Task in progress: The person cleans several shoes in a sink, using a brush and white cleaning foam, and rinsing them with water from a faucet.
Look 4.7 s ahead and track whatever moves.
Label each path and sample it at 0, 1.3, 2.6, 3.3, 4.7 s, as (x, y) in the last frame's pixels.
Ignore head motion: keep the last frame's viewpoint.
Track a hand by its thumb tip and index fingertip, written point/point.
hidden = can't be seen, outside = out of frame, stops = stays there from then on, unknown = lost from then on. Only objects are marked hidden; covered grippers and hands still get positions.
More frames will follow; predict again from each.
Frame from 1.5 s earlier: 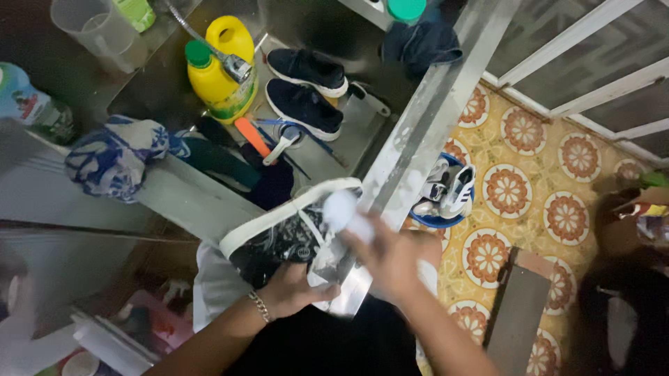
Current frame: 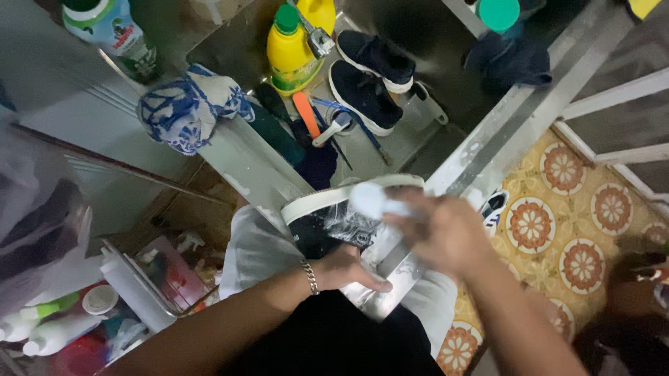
black sneaker with white laces and sole: (345, 219) (342, 210) (377, 202) (367, 193) (337, 176)
white scrub brush: (376, 203) (407, 210) (412, 214) (386, 258) (378, 195)
left hand: (384, 289)/(384, 261) (379, 285)/(384, 251) (373, 208)/(377, 207) (388, 252)/(378, 218) (307, 179)/(321, 193)
right hand: (392, 228)/(387, 201) (403, 225)/(413, 204) (408, 234)/(419, 216) (400, 273)/(410, 253) (372, 222)/(387, 203)

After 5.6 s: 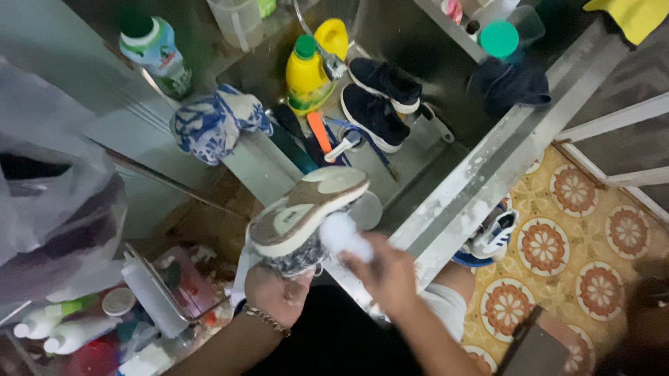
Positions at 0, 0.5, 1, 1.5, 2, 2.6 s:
black sneaker with white laces and sole: (305, 219) (324, 228) (334, 225) (310, 210) (373, 162) (387, 144)
white scrub brush: (345, 236) (400, 218) (381, 218) hidden hidden hidden
left hand: (287, 259)/(294, 237) (313, 271)/(296, 256) (315, 290)/(320, 280) (303, 258)/(298, 244) (351, 158)/(333, 165) outside
right hand: (347, 258)/(357, 239) (401, 237)/(406, 224) (372, 236)/(380, 222) (377, 217)/(389, 212) (393, 140)/(370, 136) (404, 117)/(396, 118)

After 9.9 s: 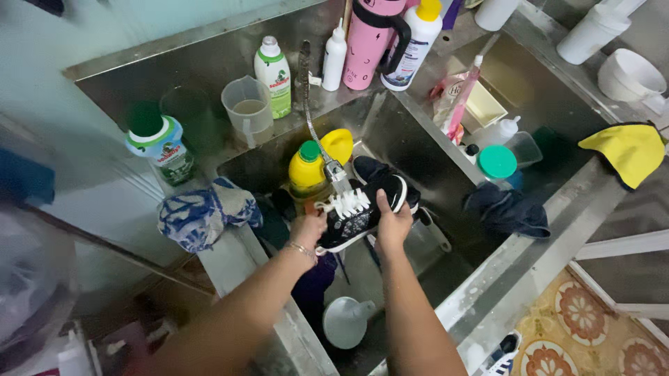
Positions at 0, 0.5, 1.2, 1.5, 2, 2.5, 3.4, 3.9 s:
left hand: (323, 213)/(324, 217) (334, 207)/(333, 201) (334, 202)/(336, 208) (344, 206)/(349, 205) (350, 212)/(354, 211) (339, 202)/(346, 207) (349, 206)/(353, 201) (357, 195)/(357, 195)
right hand: (380, 193)/(383, 193) (359, 198)/(379, 196) (345, 216)/(387, 194) (349, 215)/(383, 195) (353, 218)/(386, 201) (357, 207)/(346, 213) (366, 206)/(349, 211) (373, 202)/(354, 204)

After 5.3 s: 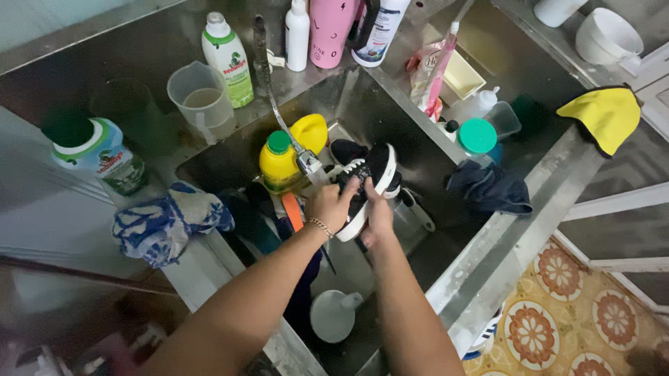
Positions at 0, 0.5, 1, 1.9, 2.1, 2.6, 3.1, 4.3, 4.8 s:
black sneaker with white laces and sole: (366, 188) (373, 145) (360, 191) (334, 216) (335, 214) (340, 201) (372, 181) (382, 184) (377, 178)
left hand: (357, 183)/(343, 202) (354, 182)/(350, 182) (324, 180)/(331, 179) (330, 170)/(332, 177) (327, 172)/(331, 180) (339, 210)/(327, 185) (351, 221)/(348, 154) (363, 213)/(347, 194) (365, 202)/(337, 204)
right hand: (369, 181)/(359, 181) (360, 171)/(398, 144) (356, 179)/(375, 158) (330, 225)/(329, 212) (336, 220)/(333, 208) (351, 215)/(345, 195) (385, 222)/(386, 169) (393, 229)/(390, 182) (393, 217)/(389, 170)

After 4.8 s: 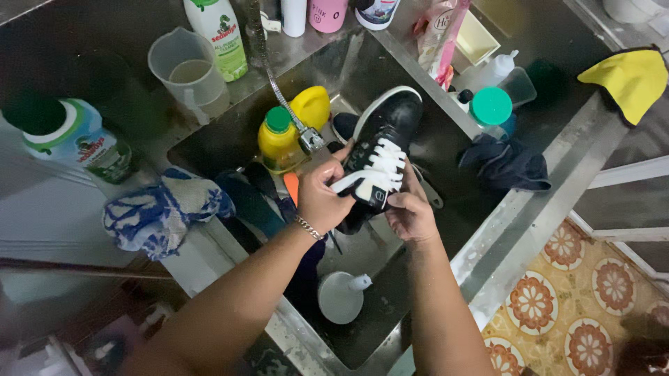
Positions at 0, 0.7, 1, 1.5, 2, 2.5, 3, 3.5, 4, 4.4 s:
black sneaker with white laces and sole: (378, 159) (346, 183) (326, 182) (324, 202) (343, 191) (342, 176) (331, 194) (352, 163) (373, 156) (360, 234)
left hand: (365, 184)/(336, 187) (331, 197)/(326, 181) (311, 187)/(312, 175) (314, 198)/(317, 191) (322, 190)/(321, 186) (321, 183)/(321, 166) (306, 194)/(310, 185) (309, 193)/(313, 171) (334, 188)/(340, 171) (375, 230)/(391, 223)
right hand: (396, 200)/(390, 150) (351, 193)/(355, 183) (344, 171)/(348, 158) (333, 154)/(328, 179) (354, 163)/(336, 172) (354, 163)/(338, 163) (339, 166)/(317, 178) (361, 151)/(354, 149) (368, 173)/(384, 157) (368, 243)/(385, 203)

